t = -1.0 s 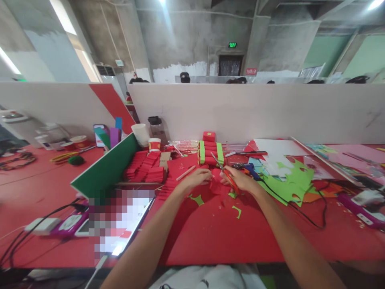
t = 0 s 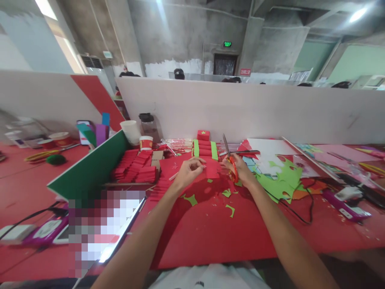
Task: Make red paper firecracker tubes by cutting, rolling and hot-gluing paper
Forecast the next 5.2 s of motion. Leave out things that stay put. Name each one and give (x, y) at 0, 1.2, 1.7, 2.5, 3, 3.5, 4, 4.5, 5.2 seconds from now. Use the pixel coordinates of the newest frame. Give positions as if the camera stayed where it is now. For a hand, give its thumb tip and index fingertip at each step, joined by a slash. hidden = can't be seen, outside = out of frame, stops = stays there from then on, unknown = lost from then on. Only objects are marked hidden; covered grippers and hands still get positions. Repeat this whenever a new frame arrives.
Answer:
scissors with red and yellow handles: (230, 159) (267, 149) (224, 170) (223, 167) (222, 166) (216, 171) stops
red paper sheet: (214, 169) (260, 164) stops
small red paper piece: (204, 165) (207, 169) (211, 168) (210, 167) (199, 160) (197, 158) (199, 159) stops
left hand: (204, 167)/(202, 173) (210, 170)/(206, 170) (212, 173)/(210, 169) (212, 170)/(209, 173) (201, 160)/(200, 163) (197, 158)/(195, 161) (200, 160)/(199, 163) stops
right hand: (223, 162)/(225, 159) (257, 151)/(264, 148) (213, 171)/(219, 166) (213, 169)/(219, 163) (219, 165)/(212, 167) (212, 178)/(213, 181) (212, 179)/(214, 182) (213, 176)/(208, 177) (214, 176)/(207, 174)

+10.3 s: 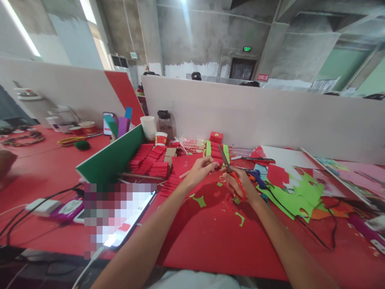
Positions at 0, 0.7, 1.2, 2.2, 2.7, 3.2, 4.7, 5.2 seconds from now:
small red paper piece: (217, 165) (222, 173) stops
left hand: (218, 164)/(215, 169) (224, 172)/(221, 176) (226, 175)/(222, 177) (225, 173)/(221, 179) (222, 177)/(221, 180) stops
right hand: (223, 176)/(220, 171) (224, 177)/(225, 166) (226, 174)/(227, 165) (225, 175)/(224, 167) (225, 176)/(223, 168) stops

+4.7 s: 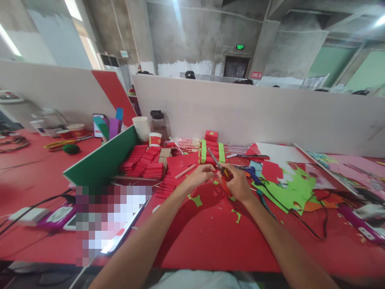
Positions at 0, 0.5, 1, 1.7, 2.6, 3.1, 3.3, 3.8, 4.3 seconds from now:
scissors with red and yellow handles: (222, 170) (223, 169) (227, 170) (229, 165) (230, 165) (222, 170) (219, 172) stops
small red paper piece: (217, 173) (217, 172) (216, 171) (217, 170) (217, 168) (205, 156) (206, 157) (207, 158) (208, 159)
left hand: (216, 176)/(220, 176) (217, 176)/(217, 176) (217, 176)/(216, 176) (221, 171)/(216, 176) (216, 170)/(215, 172) (207, 157)/(205, 161) (207, 157)/(205, 161) (210, 157)/(207, 162) (211, 157)/(208, 162)
right hand: (224, 178)/(216, 168) (220, 174)/(218, 168) (220, 174)/(219, 167) (220, 172)/(221, 163) (221, 169)/(220, 163) unknown

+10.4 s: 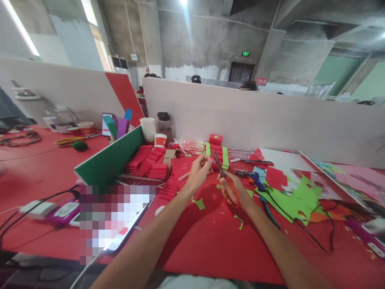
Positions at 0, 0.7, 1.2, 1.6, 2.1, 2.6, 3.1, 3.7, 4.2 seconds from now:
scissors with red and yellow handles: (224, 175) (238, 167) (237, 167) (238, 167) (237, 167) (230, 170) (223, 174) stops
small red paper piece: (211, 161) (223, 172) (223, 172) (223, 172) (223, 172) (217, 167) (211, 160) stops
left hand: (213, 161)/(211, 164) (222, 174)/(221, 176) (222, 175)/(222, 177) (222, 174)/(222, 176) (223, 175)/(222, 177) (218, 168)/(217, 171) (213, 161)/(210, 164) stops
right hand: (219, 180)/(217, 179) (225, 175)/(230, 167) (225, 175)/(229, 166) (226, 174)/(230, 167) (225, 175)/(229, 167) (222, 177)/(222, 169) (218, 181)/(216, 178) stops

